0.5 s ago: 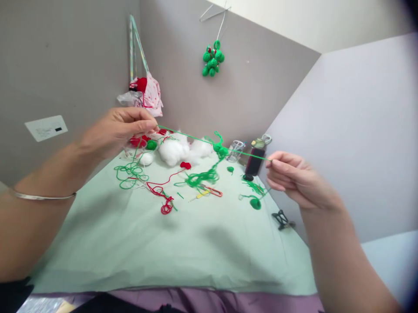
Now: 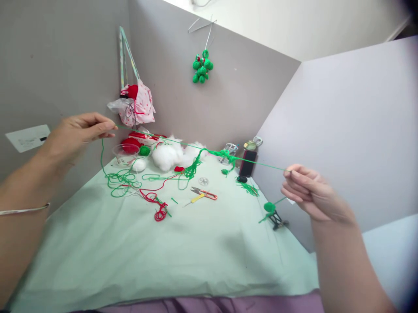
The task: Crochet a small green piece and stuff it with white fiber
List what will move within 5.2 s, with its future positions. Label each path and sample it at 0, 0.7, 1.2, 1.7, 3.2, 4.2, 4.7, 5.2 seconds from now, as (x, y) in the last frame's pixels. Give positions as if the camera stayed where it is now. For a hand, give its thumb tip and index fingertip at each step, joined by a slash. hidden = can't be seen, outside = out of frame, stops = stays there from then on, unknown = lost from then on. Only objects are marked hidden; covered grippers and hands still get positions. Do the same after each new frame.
tangled green yarn: (198, 162) (186, 211) (183, 212) (185, 210) (198, 198) (185, 193) (188, 199) (198, 203)
small green crochet piece: (270, 208) (241, 226) (239, 230) (236, 235) (214, 219) (219, 207) (198, 230) (195, 220)
left hand: (114, 125)/(114, 127) (130, 176)/(127, 178) (169, 197)/(171, 196) (182, 193)/(181, 195) (208, 174)/(208, 182) (198, 174)/(197, 163) (205, 174)/(204, 177) (206, 179)/(202, 177)
right hand: (288, 171)/(285, 176) (239, 203)/(239, 204) (206, 209)/(203, 207) (212, 189)/(212, 190) (208, 180)/(211, 168) (238, 172)/(240, 182) (208, 178)/(209, 178) (217, 168)/(217, 171)

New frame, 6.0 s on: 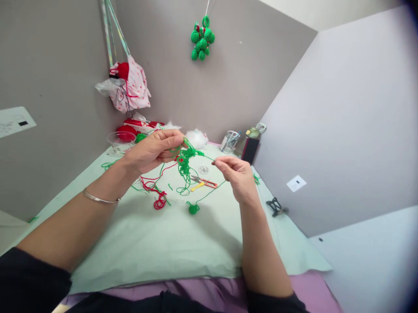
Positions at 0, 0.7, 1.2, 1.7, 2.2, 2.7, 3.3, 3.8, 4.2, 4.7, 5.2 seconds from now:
tangled green yarn: (185, 160) (146, 164) (167, 186) (179, 184) (203, 184) (181, 202) (183, 198) (185, 201) (191, 197) (177, 200) (183, 207)
small green crochet piece: (193, 209) (236, 206) (232, 208) stops
left hand: (187, 139)/(179, 151) (138, 152)/(125, 155) (168, 172)/(156, 179) (158, 165)/(165, 162) (117, 160)/(112, 168) (124, 189)/(124, 180) (175, 189)/(175, 193) (167, 163)/(166, 166) (149, 150)/(147, 152) (175, 167)/(171, 172) (160, 155)/(152, 162)
right hand: (214, 161)/(213, 164) (300, 169)/(300, 175) (198, 182)/(193, 170) (212, 183)/(210, 187) (248, 193)/(247, 198) (235, 204)/(232, 202) (184, 196)/(184, 196) (188, 205)/(185, 206) (195, 204)/(195, 209) (185, 200)/(181, 186) (178, 201)/(180, 203)

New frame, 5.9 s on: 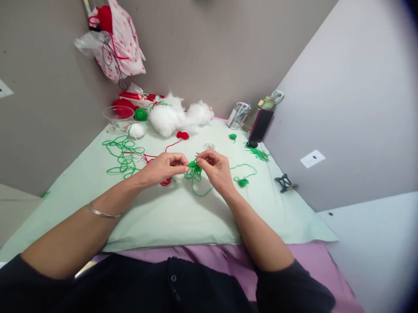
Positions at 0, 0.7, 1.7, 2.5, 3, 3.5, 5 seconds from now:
tangled green yarn: (193, 170) (201, 165) (191, 167) (192, 169) (194, 165) (148, 150) (157, 129)
small green crochet piece: (243, 183) (243, 183) (243, 183) (243, 183) (243, 183) hidden (186, 132)
left hand: (192, 170)/(185, 172) (189, 175)/(182, 175) (186, 164)/(182, 165) (191, 177)/(182, 174) (187, 170)/(179, 173) (142, 143)/(138, 143) (188, 131)/(190, 125)
right hand: (197, 160)/(198, 162) (206, 152)/(207, 154) (199, 153)/(197, 153) (193, 164)/(196, 166) (203, 158)/(204, 156) (239, 179)/(236, 173) (199, 122)/(201, 136)

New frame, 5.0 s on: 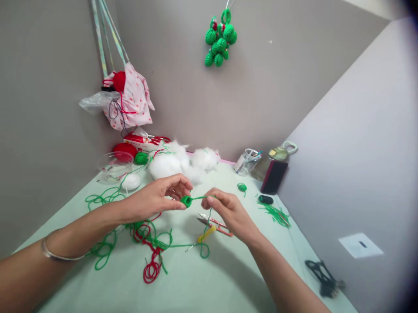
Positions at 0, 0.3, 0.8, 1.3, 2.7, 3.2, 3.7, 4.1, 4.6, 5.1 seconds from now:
small green crochet piece: (186, 202) (186, 225) (185, 227) (185, 227) (185, 227) (185, 227) (185, 227) (185, 227) (185, 227) (187, 223)
white fiber clump: (205, 160) (205, 160) (205, 159) (219, 160) hidden (217, 151) (218, 154) (213, 158) stops
small white fiber tuft: hidden hidden hidden hidden hidden (193, 153) (182, 179) (176, 176) (184, 201) (155, 243)
left hand: (188, 207)/(192, 193) (191, 213)/(195, 208) (183, 177)/(194, 163) (196, 152)/(202, 154) (204, 166)/(198, 164) (202, 160)/(201, 168) (194, 165)/(191, 174) (183, 157)/(189, 163) (192, 176)/(193, 177) (177, 202)/(170, 219)
right hand: (204, 198)/(205, 212) (200, 201)/(205, 209) (192, 178)/(192, 169) (210, 164)/(206, 158) unknown

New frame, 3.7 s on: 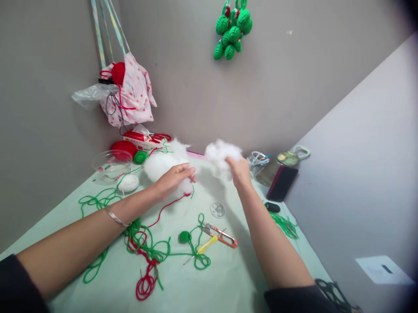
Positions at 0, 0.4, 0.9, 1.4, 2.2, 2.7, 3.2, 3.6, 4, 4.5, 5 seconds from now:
small green crochet piece: (185, 237) (185, 237) (185, 237) (187, 233) (186, 253) (185, 257) outside (188, 267) (200, 238) hidden hidden
small white fiber tuft: (184, 184) (177, 180) (185, 210) (149, 263) (159, 290) (159, 292) (166, 253) (170, 287) (181, 261) stops
left hand: (198, 170)/(193, 179) (186, 160)/(191, 166) (195, 182)/(196, 183) (176, 217)/(168, 234) (193, 269)/(191, 248) (194, 278)/(189, 253) (173, 230)/(184, 230) (198, 295)/(197, 280) (184, 262)/(185, 237) (184, 264)/(186, 243) (180, 263)/(183, 255)
right hand: (222, 156)/(221, 156) (185, 186)/(184, 180) (193, 198)/(185, 199) (190, 242)/(187, 242) (191, 266)/(195, 267) (203, 259)/(204, 247) outside (196, 289)/(197, 278) (202, 246)/(206, 251) (196, 257)/(190, 260) (196, 256)/(188, 260)

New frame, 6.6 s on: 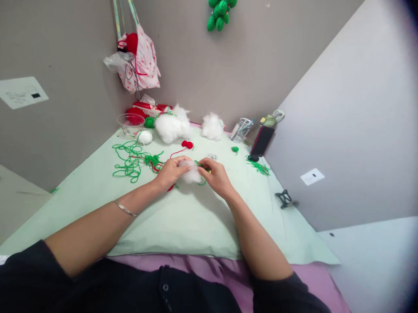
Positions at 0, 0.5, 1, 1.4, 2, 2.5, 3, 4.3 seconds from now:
small white fiber tuft: (190, 171) (191, 172) (186, 171) (187, 174) (190, 170) (189, 169) (178, 163) (185, 172)
left hand: (194, 167)/(193, 166) (194, 168)/(193, 169) (189, 167)/(186, 164) (192, 169)/(187, 168) (199, 168)/(197, 167) (197, 168)/(197, 166) (185, 159)/(181, 165) (195, 167)/(192, 167)

